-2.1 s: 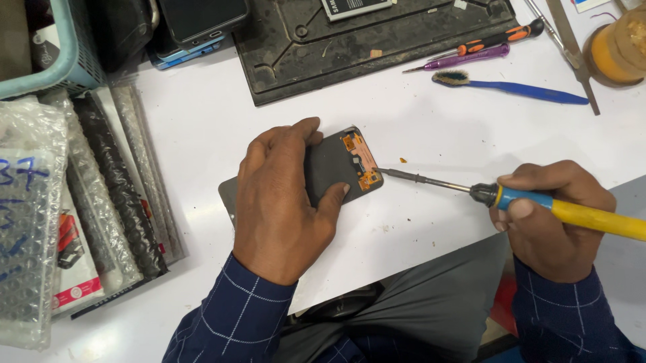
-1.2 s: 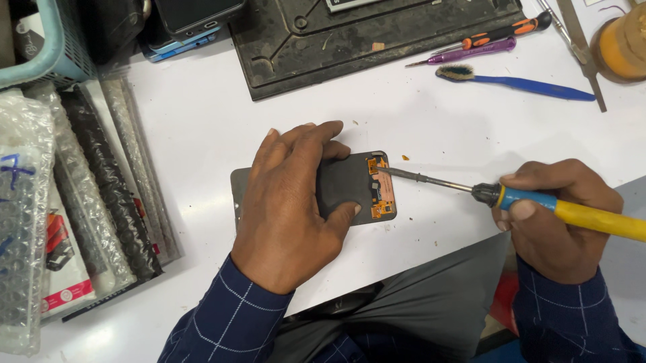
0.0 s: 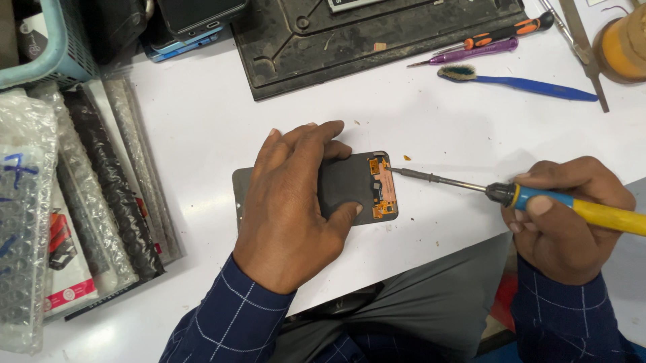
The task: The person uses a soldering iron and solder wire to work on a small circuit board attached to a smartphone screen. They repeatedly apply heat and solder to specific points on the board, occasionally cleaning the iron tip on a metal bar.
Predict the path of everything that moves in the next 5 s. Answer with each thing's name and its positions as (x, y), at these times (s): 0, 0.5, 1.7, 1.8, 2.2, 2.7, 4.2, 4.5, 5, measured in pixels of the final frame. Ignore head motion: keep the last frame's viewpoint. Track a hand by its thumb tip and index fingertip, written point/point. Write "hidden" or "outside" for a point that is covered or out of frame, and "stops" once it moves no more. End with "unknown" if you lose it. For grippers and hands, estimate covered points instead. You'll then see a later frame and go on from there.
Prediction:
yellow and blue soldering iron: (530, 199) (530, 199) (476, 191) (472, 193) (462, 207) (477, 185) (445, 145) (456, 138) (528, 157)
phone screen with orange circuit board: (316, 192) (317, 192) (330, 199) stops
green solder wire spool: hidden hidden outside outside outside (350, 44) (368, 155) (356, 154) (315, 144)
left hand: (356, 211)/(339, 128) (357, 211)/(338, 125) (386, 2)/outside outside outside (344, 47)/(356, 11) (375, 176)/(373, 133) (364, 173)/(358, 131) (324, 158)/(320, 119)
right hand: (535, 195)/(529, 182) (536, 193)/(530, 183) (478, 194)/(470, 180) (474, 194)/(468, 183) (461, 207)/(457, 199) (481, 188)/(473, 175) (398, 173)/(426, 131) (434, 163)/(450, 117) (575, 154)/(510, 154)

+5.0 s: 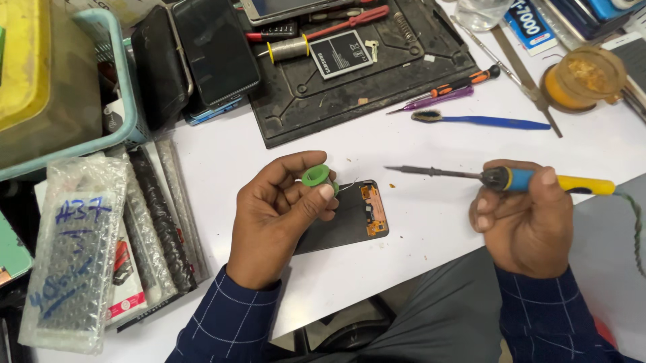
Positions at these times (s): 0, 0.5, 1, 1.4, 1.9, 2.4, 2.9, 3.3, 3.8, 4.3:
yellow and blue soldering iron: (511, 179) (495, 185) (493, 185) (493, 185) (492, 185) (494, 184) (495, 184) (495, 186) (501, 175) outside
green solder wire spool: (319, 179) (325, 189) (324, 189) (324, 189) (326, 191) (328, 192) (327, 191) (326, 193) (289, 179) hidden
left hand: (327, 190)/(322, 159) (336, 200)/(331, 170) (335, 200)/(329, 171) (335, 201)/(329, 171) (338, 202)/(331, 174) (340, 203)/(332, 176) (341, 204)/(331, 175) (342, 205)/(327, 180) (305, 185)/(308, 162) (505, 157)/(519, 139)
right hand: (551, 174)/(495, 178) (535, 177)/(481, 188) (531, 176)/(480, 188) (531, 176)/(481, 188) (530, 175)/(479, 190) (534, 173)/(480, 189) (534, 173)/(481, 190) (540, 174)/(481, 192) (538, 175)/(491, 172) outside

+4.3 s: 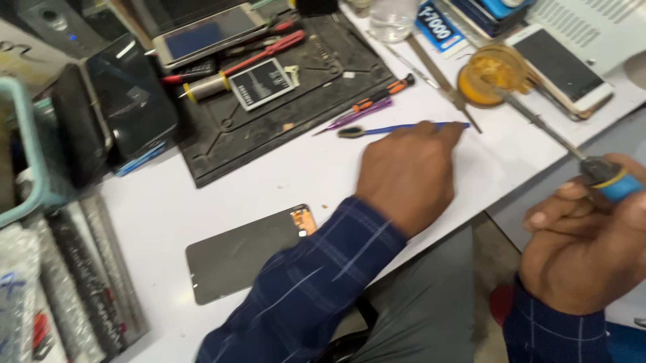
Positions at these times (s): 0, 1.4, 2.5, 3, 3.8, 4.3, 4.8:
yellow and blue soldering iron: (616, 182) (592, 203) (398, 204) (404, 198) (382, 237) (374, 237) (372, 230)
flat metal file: (441, 81) (323, 141) (306, 167) stops
left hand: (441, 158)/(451, 139) (267, 175)/(259, 190) (270, 192)/(265, 191) stops
right hand: (637, 215)/(585, 191) (629, 229)/(573, 197) (383, 213)/(388, 184) (394, 202)/(399, 182) (382, 233)/(382, 211) (377, 230)/(376, 213) (374, 226)/(372, 206)

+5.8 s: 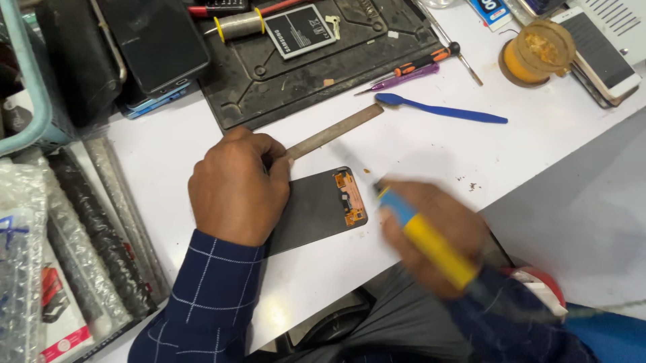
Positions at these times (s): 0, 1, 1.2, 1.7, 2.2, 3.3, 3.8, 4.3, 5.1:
yellow and blue soldering iron: (395, 205) (471, 149) (490, 147) (482, 147) (477, 144) (458, 146) stops
green solder wire spool: hidden (235, 152) (241, 147) (257, 122) (288, 129) (301, 142) stops
left hand: (285, 162)/(279, 161) (267, 116)/(264, 136) (232, 113)/(258, 118) (261, 133)/(254, 84) (294, 145)/(293, 102) (306, 152)/(308, 127) (307, 152)/(307, 125) stops
right hand: (393, 203)/(394, 180) (492, 146)/(465, 137) (528, 135)/(477, 139) (502, 141)/(470, 144) (503, 129)/(463, 146) (482, 135)/(447, 143) (485, 134)/(449, 147) (482, 136)/(448, 144) (480, 136)/(445, 143)

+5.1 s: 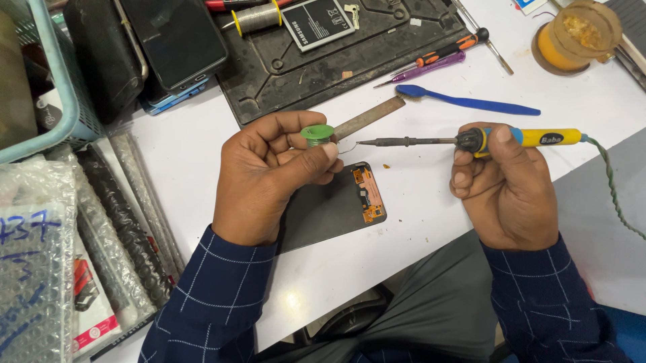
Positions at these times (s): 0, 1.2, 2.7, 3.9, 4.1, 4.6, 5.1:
yellow and blue soldering iron: (481, 140) (541, 190) (518, 194) (514, 194) stops
phone screen with orange circuit board: (315, 209) (323, 200) (311, 184) stops
green solder wire spool: (318, 137) hidden (312, 175) stops
left hand: (327, 151)/(323, 121) (355, 228)/(337, 168) (345, 210)/(321, 157) stops
right hand: (508, 129)/(470, 136) (551, 192)/(528, 187) (498, 200)/(512, 174) (493, 199)/(509, 172) stops

